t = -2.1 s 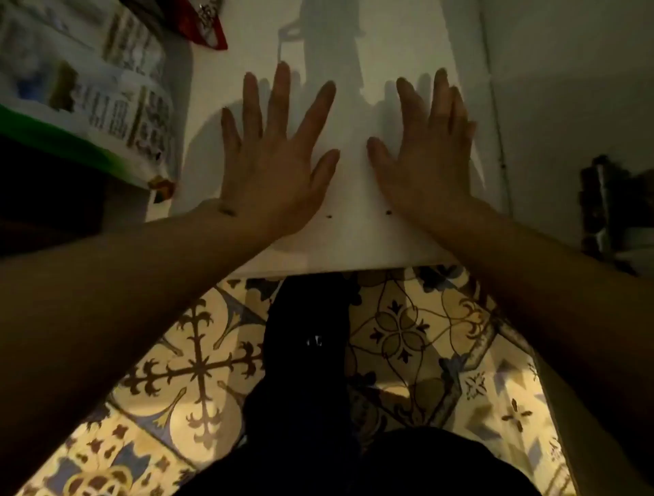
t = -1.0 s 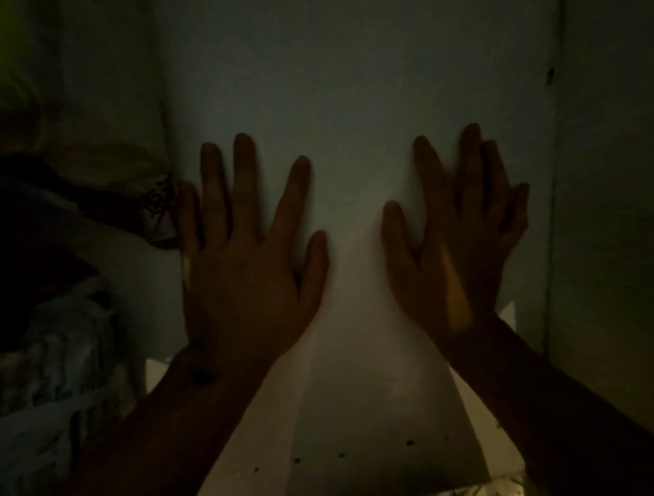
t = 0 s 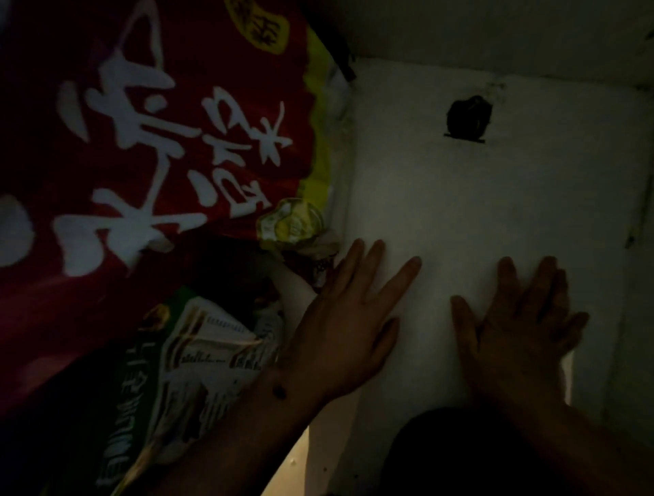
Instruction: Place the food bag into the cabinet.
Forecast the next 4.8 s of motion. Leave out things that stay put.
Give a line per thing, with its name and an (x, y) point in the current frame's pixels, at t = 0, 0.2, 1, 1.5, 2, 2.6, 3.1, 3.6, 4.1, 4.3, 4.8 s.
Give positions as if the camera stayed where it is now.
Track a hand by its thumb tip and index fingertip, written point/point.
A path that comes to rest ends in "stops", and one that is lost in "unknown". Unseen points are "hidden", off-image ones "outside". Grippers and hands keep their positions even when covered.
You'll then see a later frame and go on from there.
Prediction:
red soy milk powder bag: (163, 153) (163, 153) (160, 135) (269, 62) (343, 12) (344, 7) outside outside outside outside outside
left hand: (396, 314)/(409, 254) (362, 297)/(368, 235) (368, 284)/(272, 221) (366, 252)/(283, 159) (339, 206)/(288, 95) (364, 202)/(299, 80) (373, 193)/(330, 76) (513, 211)/(543, 68) (581, 179)/(606, 40) (556, 178)/(590, 64) (569, 146)/(577, 70)
right hand: (460, 298)/(508, 263) (453, 282)/(482, 236) (316, 144)/(295, 1) (391, 201)/(438, 89) (401, 208)/(470, 60) (391, 181)/(451, 89) (416, 182)/(479, 103) (580, 219)/outside (632, 171)/outside (619, 181)/outside (610, 179)/outside

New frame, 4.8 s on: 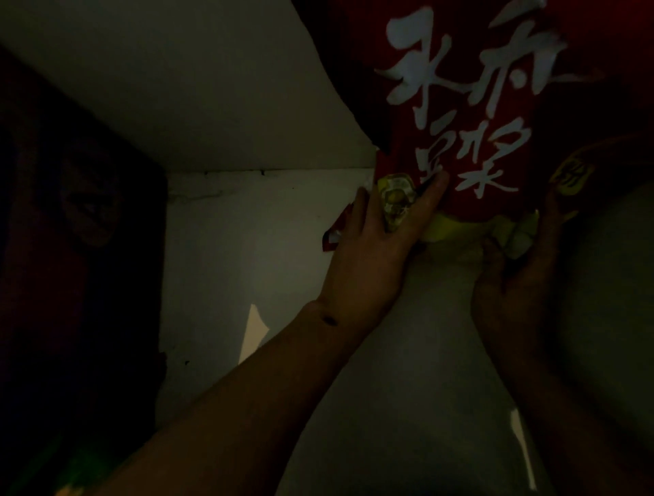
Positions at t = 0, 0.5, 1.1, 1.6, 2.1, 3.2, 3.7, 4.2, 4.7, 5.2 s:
red soy milk powder bag: (485, 112) (470, 140) stops
green and white oatmeal bag: (66, 476) (66, 476) (66, 476) (66, 476) outside (252, 180) (243, 155) (244, 144) (245, 163) (245, 163)
left hand: (437, 239)/(429, 179) (384, 270)/(350, 169) outside outside outside (232, 265)/(206, 200) (237, 236)/(209, 178) (252, 205)/(213, 165) (302, 342)/(285, 294) (326, 350)/(299, 304)
right hand: (491, 246)/(544, 197) (463, 290)/(550, 226) outside/(141, 421) outside outside/(161, 487) (275, 270)/(269, 203) (284, 232)/(263, 173) (281, 225)/(263, 164) (379, 353)/(381, 304) (400, 361)/(410, 310)

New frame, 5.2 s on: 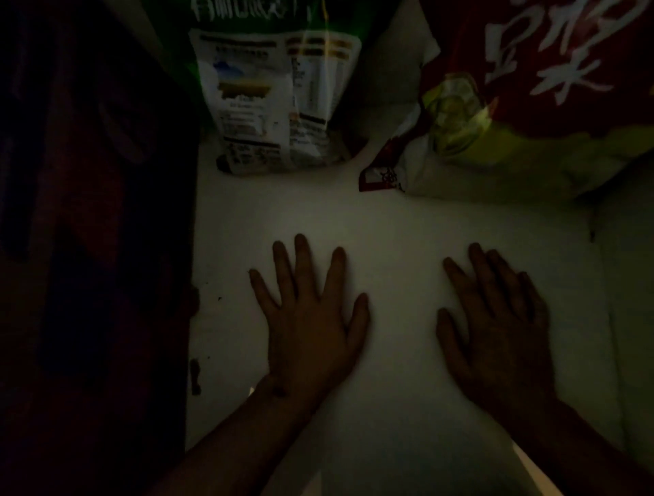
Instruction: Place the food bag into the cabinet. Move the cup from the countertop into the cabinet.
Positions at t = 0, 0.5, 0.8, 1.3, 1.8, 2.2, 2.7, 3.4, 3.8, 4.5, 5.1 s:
left hand: (360, 295)/(332, 249) (380, 315)/(352, 267) (370, 411)/(366, 356) outside outside unknown
right hand: (441, 308)/(452, 257) (449, 305)/(461, 256) (425, 376)/(438, 328) outside/(468, 474) outside unknown

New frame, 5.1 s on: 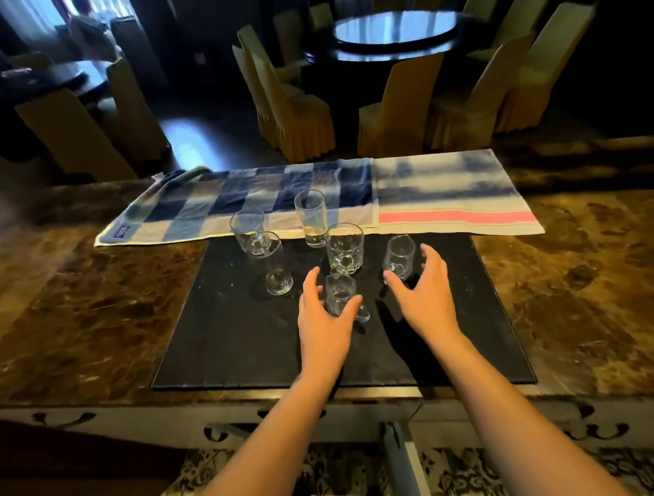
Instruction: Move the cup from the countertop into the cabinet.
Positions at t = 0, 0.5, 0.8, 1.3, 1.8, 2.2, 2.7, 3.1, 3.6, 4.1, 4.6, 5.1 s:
small spouted glass cup: (341, 296) (346, 299) (345, 298) (370, 284) (422, 240) (418, 225) (418, 225) (420, 222) (416, 227) stops
small spouted glass cup: (400, 258) (401, 258) (399, 262) (417, 270) (466, 239) (458, 225) stops
left hand: (358, 297)/(318, 265) (359, 306)/(339, 267) (359, 307)/(341, 265) (383, 292)/(365, 255) (436, 246)/(422, 216) (429, 229)/(413, 202) (428, 228)/(414, 201) (427, 227)/(415, 201) (382, 280)/(378, 239) (272, 265)/(225, 226) (268, 274)/(229, 238) (261, 229)/(230, 195)
right hand: (386, 272)/(423, 244) (384, 256)/(405, 237) (382, 265)/(403, 236) (406, 276)/(419, 245) (450, 239)/(459, 213) (450, 227)/(464, 202) (445, 221)/(457, 198) (446, 223)/(457, 198) (408, 257)/(427, 228) (319, 247)/(349, 216) stops

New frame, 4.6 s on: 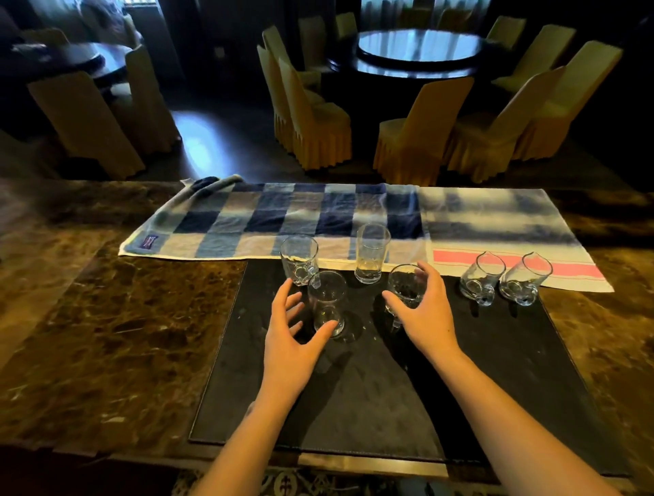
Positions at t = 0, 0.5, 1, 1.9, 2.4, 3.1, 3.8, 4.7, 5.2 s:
wide glass mug: (299, 259) (299, 259) (299, 257) (368, 334) (422, 366) (500, 319) (499, 317) (495, 321) (495, 321)
wide glass mug: (406, 286) (404, 289) (406, 288) (414, 297) (516, 357) (565, 330) (560, 329) stops
left hand: (334, 325)/(291, 278) (312, 262)/(278, 219) (320, 267)/(290, 233) (407, 374)/(353, 290) (449, 402)/(421, 328) (530, 343)/(489, 288) (529, 339)/(495, 285) (344, 306)/(301, 269) (348, 308)/(313, 268)
right hand: (385, 291)/(416, 261) (383, 294)/(413, 263) (385, 293)/(415, 263) (389, 309)/(423, 273) (497, 370)/(509, 315) (540, 336)/(566, 294) (540, 335)/(561, 295) (354, 251)/(385, 216) (351, 256)/(377, 223)

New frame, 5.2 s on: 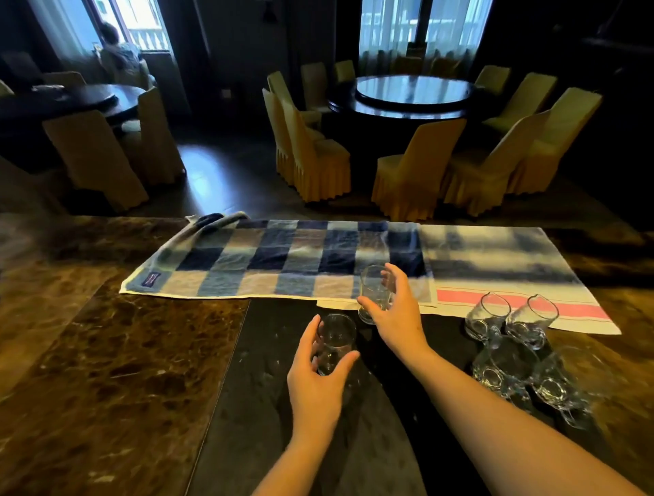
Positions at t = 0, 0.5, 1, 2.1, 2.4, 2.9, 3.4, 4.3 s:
tall clear drinking glass: (335, 344) (373, 379) (500, 450) (561, 447) (561, 446) outside outside outside
tall clear drinking glass: (375, 292) (424, 342) (565, 456) (642, 465) (636, 461) outside outside outside
left hand: (355, 354)/(320, 313) (390, 398)/(368, 332) (513, 482)/(504, 399) (591, 489)/(555, 403) (586, 484)/(566, 413) outside/(566, 482) outside outside
right hand: (357, 297)/(382, 264) (412, 345)/(420, 294) (557, 470)/(560, 396) (616, 484)/(647, 434) (605, 482)/(633, 440) outside outside outside

